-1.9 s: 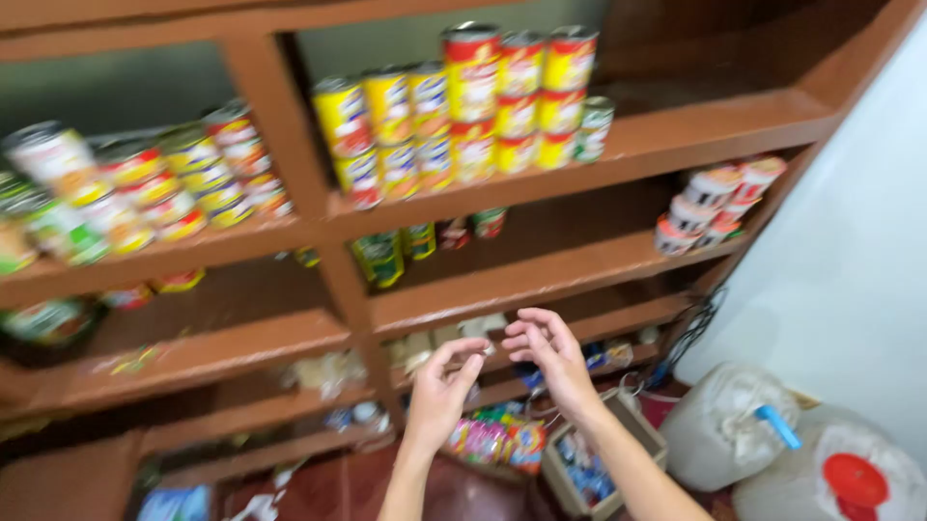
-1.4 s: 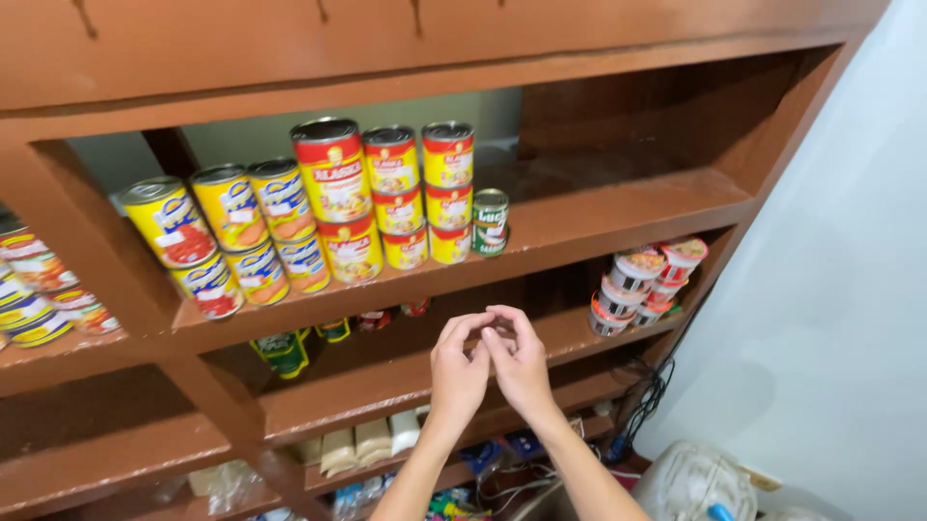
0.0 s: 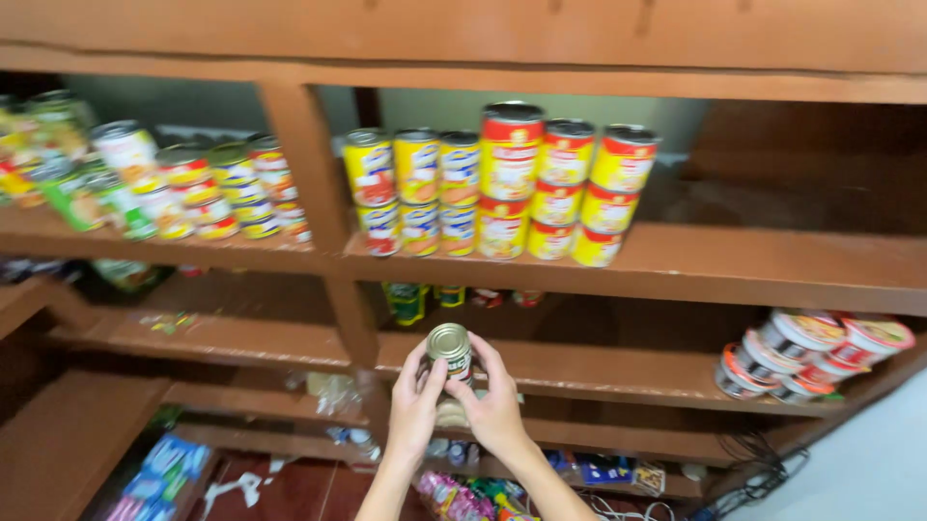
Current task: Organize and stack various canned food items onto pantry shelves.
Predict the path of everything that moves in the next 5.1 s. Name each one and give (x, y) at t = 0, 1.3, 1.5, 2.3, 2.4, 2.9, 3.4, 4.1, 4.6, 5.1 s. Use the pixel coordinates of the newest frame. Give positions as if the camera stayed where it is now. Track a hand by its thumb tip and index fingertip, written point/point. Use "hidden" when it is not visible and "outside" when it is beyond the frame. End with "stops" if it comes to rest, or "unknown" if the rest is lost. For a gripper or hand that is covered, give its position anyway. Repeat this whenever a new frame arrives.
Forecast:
small green-label can: (450, 352) outside outside outside outside outside outside outside outside outside
left hand: (441, 364)/(438, 339) outside outside outside outside outside outside outside outside outside
right hand: (448, 384)/(468, 335) outside outside outside outside outside outside outside outside outside

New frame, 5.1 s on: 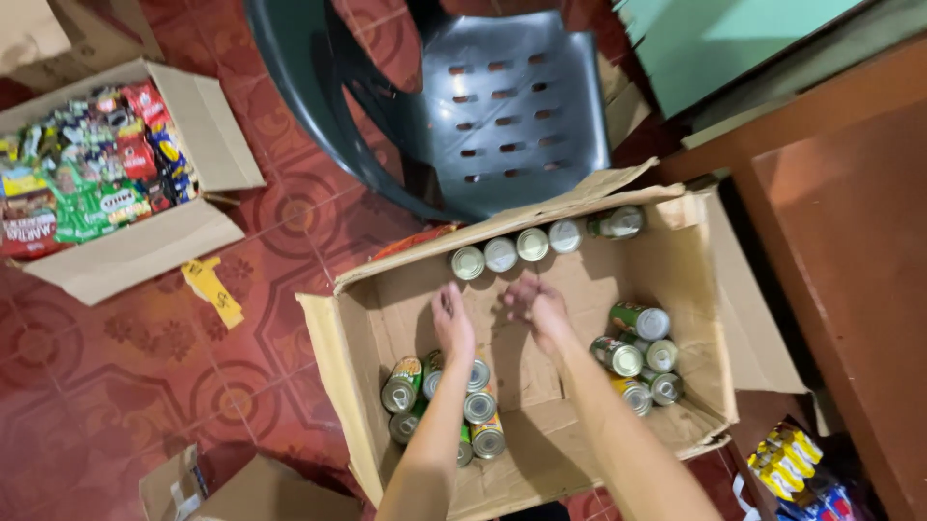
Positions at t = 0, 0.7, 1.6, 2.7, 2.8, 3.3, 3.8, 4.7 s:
left hand: (452, 286)/(448, 287) (634, 453)/(638, 435) unknown
right hand: (519, 285)/(518, 279) outside/(685, 492) unknown

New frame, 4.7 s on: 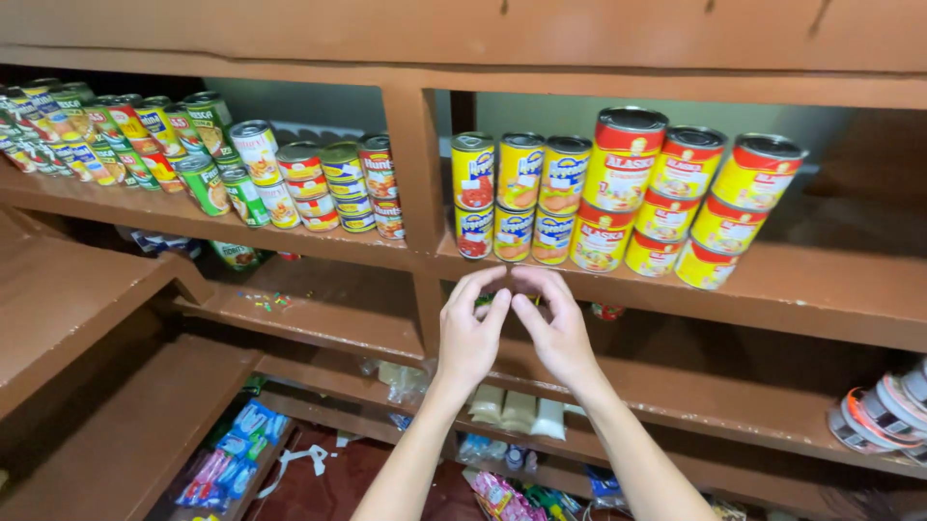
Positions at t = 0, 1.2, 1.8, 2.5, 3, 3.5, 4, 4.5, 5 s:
yellow Argentina can with red picture: (472, 171) (448, 156) (442, 190) (394, 379) outside outside outside outside outside
left hand: (506, 293)/(502, 271) (442, 181)/(416, 147) (442, 222)/(414, 186) (397, 404)/(364, 377) outside outside outside outside outside
right hand: (514, 303)/(513, 277) (445, 226)/(461, 181) (454, 262)/(474, 210) (413, 388)/(406, 356) outside/(281, 512) outside outside outside outside

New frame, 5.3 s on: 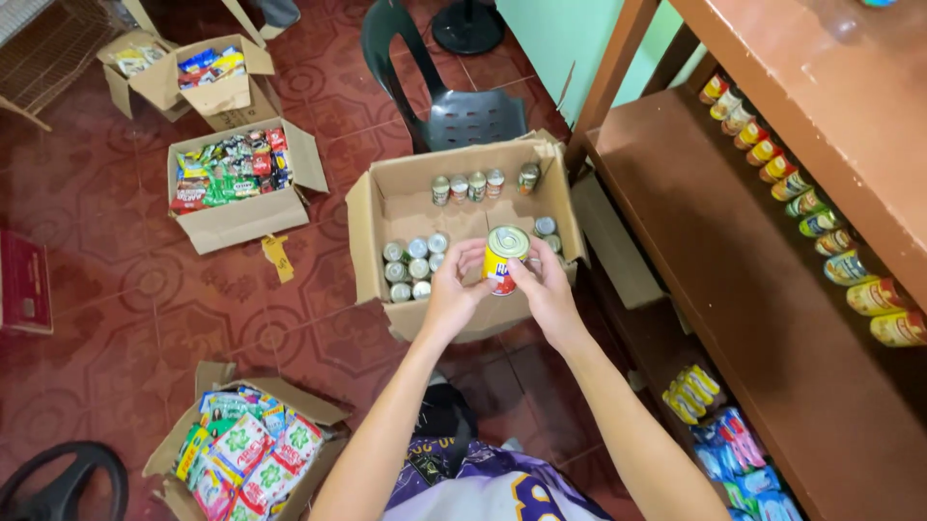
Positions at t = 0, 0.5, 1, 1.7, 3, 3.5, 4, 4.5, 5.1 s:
yellow Argentina can with red picture: (504, 259) (480, 215) (468, 214) (505, 202) (519, 189) stops
left hand: (496, 284)/(485, 244) (464, 232)/(458, 197) (451, 220)/(445, 194) (491, 203)/(489, 181) (510, 187)/(500, 176) (510, 188)/(498, 176) (511, 194)/(499, 180) (501, 210)/(498, 202) (536, 218)/(543, 205)
right hand: (514, 261)/(515, 236) (473, 210)/(484, 192) (444, 212)/(469, 189) (491, 191)/(513, 170) (510, 180)/(526, 170) (514, 184)/(527, 196) (516, 190)/(519, 192) (508, 196)/(511, 199) (548, 218)/(547, 214)

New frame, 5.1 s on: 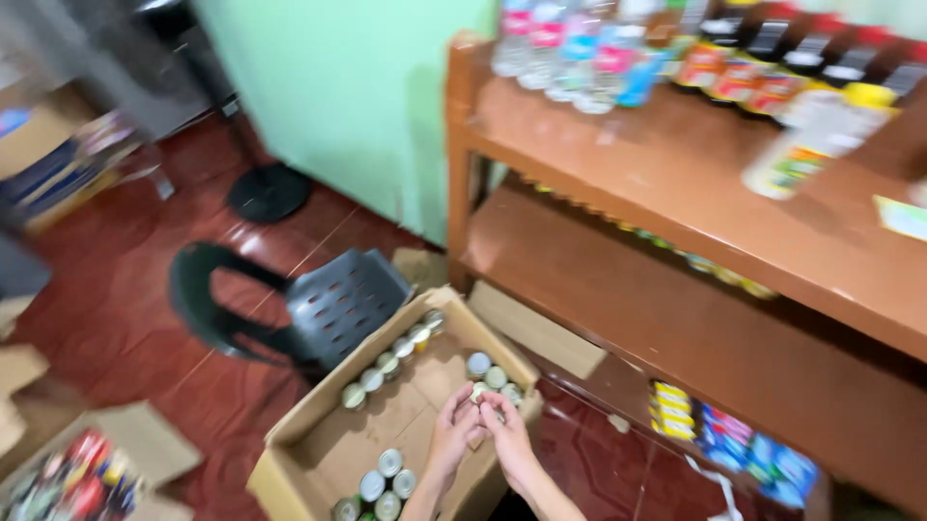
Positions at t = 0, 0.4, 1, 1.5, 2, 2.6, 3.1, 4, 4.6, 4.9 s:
left hand: (475, 411)/(470, 389) (670, 484)/(679, 458) outside unknown
right hand: (487, 406)/(481, 397) (685, 487)/(679, 465) outside unknown

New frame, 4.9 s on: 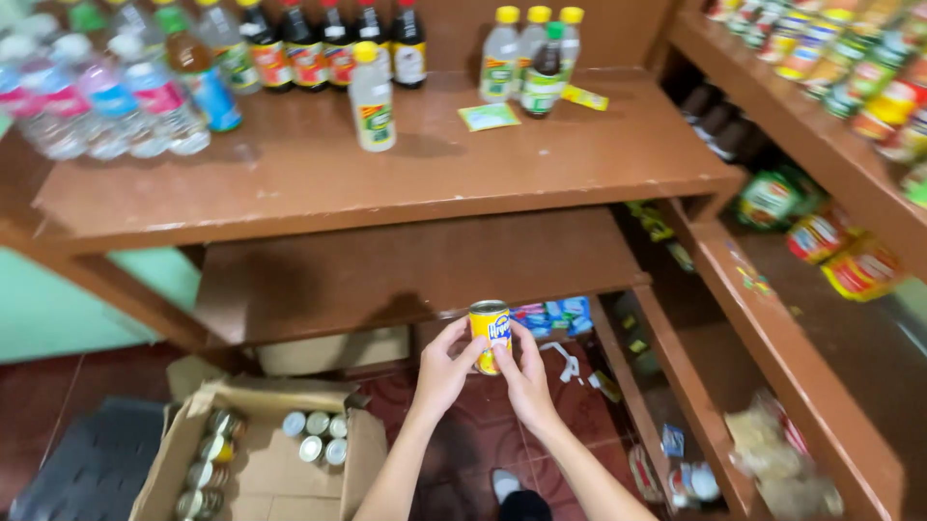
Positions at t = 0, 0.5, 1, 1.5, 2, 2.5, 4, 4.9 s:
yellow Argentina can with orange picture: (490, 336) (414, 338) (352, 410) (247, 474) (156, 516) outside outside outside
left hand: (482, 343)/(477, 322) (405, 342)/(393, 326) (350, 420)/(326, 413) (266, 495)/(235, 488) outside outside outside outside/(191, 495)
right hand: (498, 350)/(503, 325) (425, 337)/(418, 322) (362, 402)/(351, 390) (250, 478)/(245, 457) outside/(153, 498) outside outside (225, 477)/(218, 465)

